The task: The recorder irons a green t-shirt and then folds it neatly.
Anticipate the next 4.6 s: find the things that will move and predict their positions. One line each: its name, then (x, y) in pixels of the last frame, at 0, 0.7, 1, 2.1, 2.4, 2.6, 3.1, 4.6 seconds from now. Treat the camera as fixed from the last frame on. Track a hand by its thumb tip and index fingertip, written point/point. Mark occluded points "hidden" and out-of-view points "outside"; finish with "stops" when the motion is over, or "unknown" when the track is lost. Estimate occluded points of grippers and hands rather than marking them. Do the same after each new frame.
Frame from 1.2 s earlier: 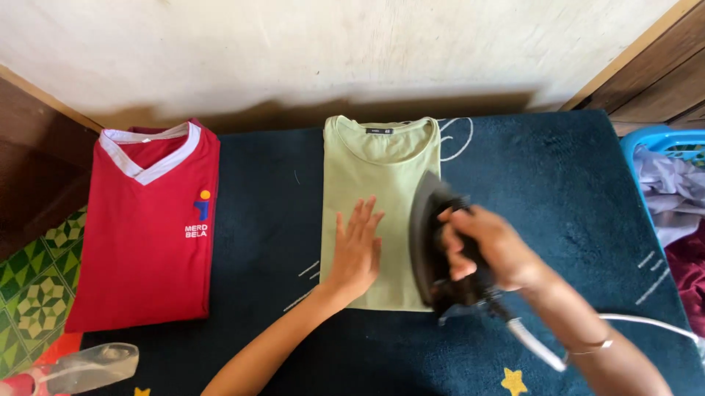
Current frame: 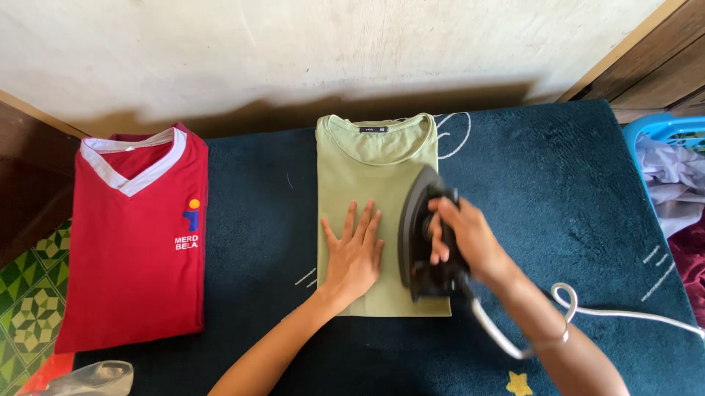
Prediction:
black clothes iron with white cord: (432, 236) (440, 262) (443, 284) (390, 218) (368, 204) (368, 199) (387, 221) (363, 182)
left hand: (379, 242)/(377, 212) (329, 219)/(315, 196) (331, 269)/(319, 262) (352, 250)/(321, 218) (360, 254)/(329, 223) (358, 253)/(328, 223) (327, 236)/(312, 221) (359, 241)/(331, 211)
right hand: (444, 202)/(431, 208) (457, 223)/(440, 230) (433, 255)/(424, 269) (371, 189)/(393, 197) (346, 170)/(361, 182) (342, 161)/(356, 176) (362, 186)/(372, 200) (342, 157)/(365, 181)

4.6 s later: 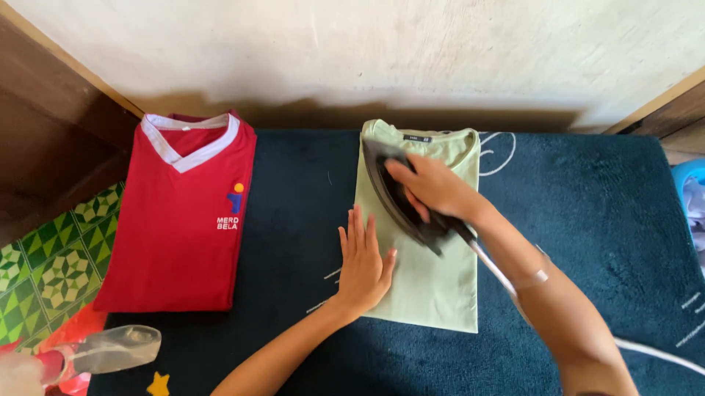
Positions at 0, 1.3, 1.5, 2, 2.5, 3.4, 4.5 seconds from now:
black clothes iron with white cord: (407, 195) (433, 230) (436, 237) (465, 255) (473, 236) (438, 165) (459, 138)
left hand: (392, 252)/(368, 219) (396, 267)/(373, 229) (396, 267)/(374, 230) (395, 264)/(373, 227) (391, 261)/(374, 228) (422, 252)/(405, 212) (421, 256)/(403, 214)
right hand: (389, 168)/(408, 195) (413, 204)/(421, 212) (422, 209)/(432, 219) (470, 219)/(471, 238) (465, 214)/(469, 227) (410, 158)/(446, 151) (427, 146)/(462, 134)

